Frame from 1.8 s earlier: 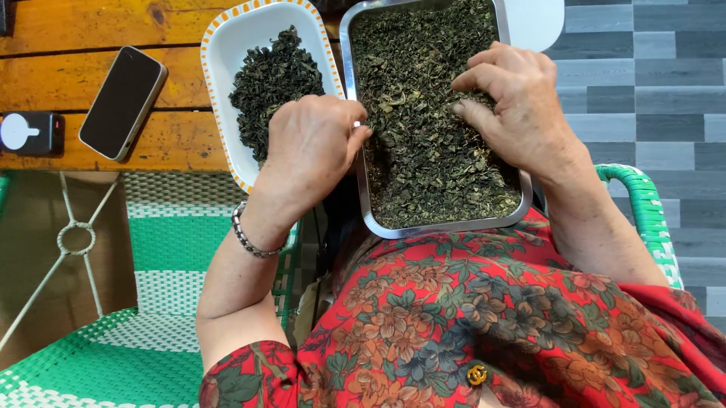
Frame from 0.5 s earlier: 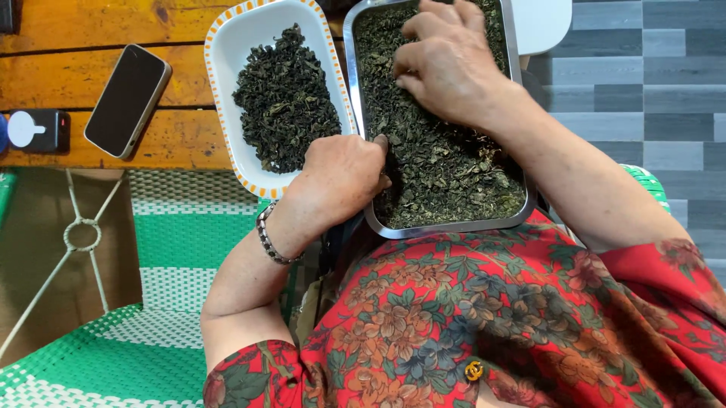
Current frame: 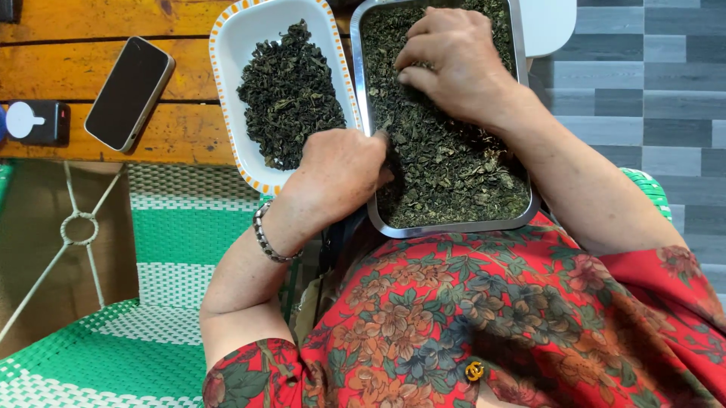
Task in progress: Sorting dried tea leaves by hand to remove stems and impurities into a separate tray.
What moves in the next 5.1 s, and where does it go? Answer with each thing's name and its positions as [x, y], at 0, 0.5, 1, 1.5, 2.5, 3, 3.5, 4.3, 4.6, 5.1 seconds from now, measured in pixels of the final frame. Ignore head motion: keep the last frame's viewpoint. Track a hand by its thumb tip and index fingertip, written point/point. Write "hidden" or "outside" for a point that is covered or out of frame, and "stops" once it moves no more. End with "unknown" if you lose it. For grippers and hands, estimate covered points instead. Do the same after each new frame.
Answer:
small bunch of dried tea leaves: hidden [455, 61] [468, 77] [500, 95] hidden hidden hidden hidden hidden [492, 128]
left hand: [389, 171]/[371, 153] [386, 93]/[375, 90] [395, 115]/[387, 93] [439, 167]/[444, 139] [480, 190]/[495, 147] [438, 130]/[437, 136] [437, 128]/[435, 135] [405, 100]/[420, 95] [413, 111]/[410, 98] [392, 123]/[391, 122]
right hand: [401, 75]/[397, 65] [459, 56]/[464, 61] [473, 70]/[455, 72] [499, 91]/[490, 81] [516, 92]/[500, 84] [482, 134]/[475, 130] [464, 156]/[461, 135] [464, 134]/[466, 130] [484, 122]/[469, 121] [490, 132]/[481, 120]

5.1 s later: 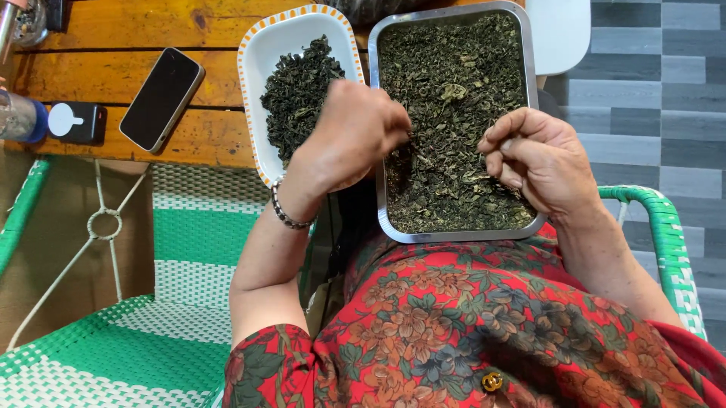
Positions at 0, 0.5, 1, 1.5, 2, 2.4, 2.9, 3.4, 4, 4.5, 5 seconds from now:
small bunch of dried tea leaves: [503, 143] hidden hidden hidden hidden hidden hidden hidden hidden hidden [494, 126]
left hand: [406, 135]/[405, 134] [441, 145]/[425, 132] [436, 149]/[428, 136] [436, 142]/[429, 129] [422, 135]/[417, 137] [417, 135]/[416, 142] [420, 152]/[414, 135] [425, 153]/[421, 139] [415, 140]/[410, 135] [408, 135]/[398, 131] [443, 138]/[423, 133]
right hand: [501, 147]/[492, 135] [495, 133]/[485, 131] [494, 138]/[481, 132] [493, 137]/[480, 132] [448, 157]/[437, 140] [437, 160]/[442, 158] [436, 168]/[443, 160] [442, 159]/[447, 159] [453, 143]/[455, 136] [474, 114]/[457, 137] [495, 110]/[494, 117]

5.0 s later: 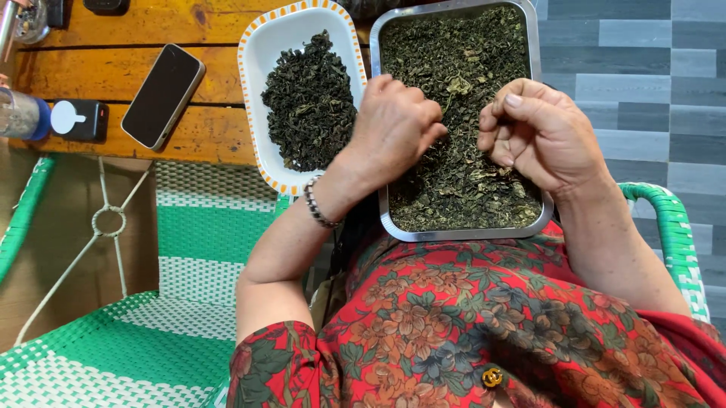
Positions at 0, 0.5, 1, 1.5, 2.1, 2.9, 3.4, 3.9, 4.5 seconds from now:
left hand: [449, 132]/[429, 127] [447, 135]/[434, 128] [438, 129]/[429, 129] [435, 103]/[445, 108] [408, 112]/[417, 110] [408, 117]/[418, 114] [412, 120]/[425, 111] [410, 117]/[423, 110] [401, 115]/[411, 110]
right hand: [503, 103]/[502, 109] [491, 132]/[489, 119] [491, 133]/[489, 122] [498, 123]/[495, 115] [481, 115]/[475, 112] [434, 126]/[455, 127] [464, 110]/[469, 129] [454, 151]/[454, 145] [436, 114]/[431, 94]

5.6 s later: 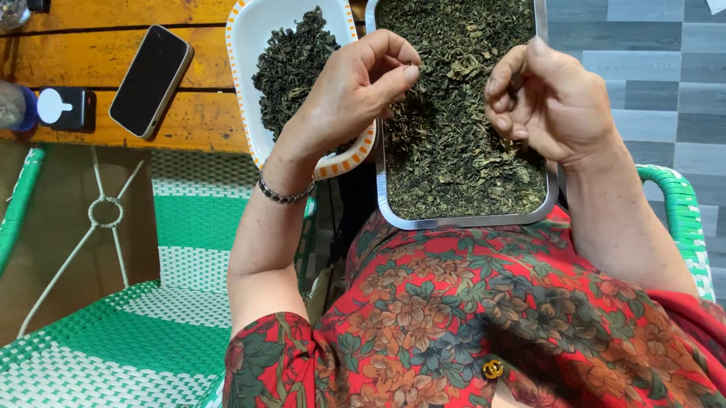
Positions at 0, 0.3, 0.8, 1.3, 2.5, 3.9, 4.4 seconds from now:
small bunch of dried tea leaves: [411, 66] [402, 69] [393, 55] hidden hidden [407, 45] [410, 64]
left hand: [416, 74]/[416, 72] [411, 52]/[416, 47] [409, 67]/[415, 45] [427, 90]/[423, 80] [469, 87]/[453, 95] [402, 26]/[419, 12] [414, 32]/[439, 31]
right hand: [533, 44]/[498, 87] [466, 73]/[449, 73] [449, 106]/[445, 101] [475, 121]/[479, 129] [498, 95]/[500, 111] [523, 71]/[514, 70] [498, 105]/[498, 100]

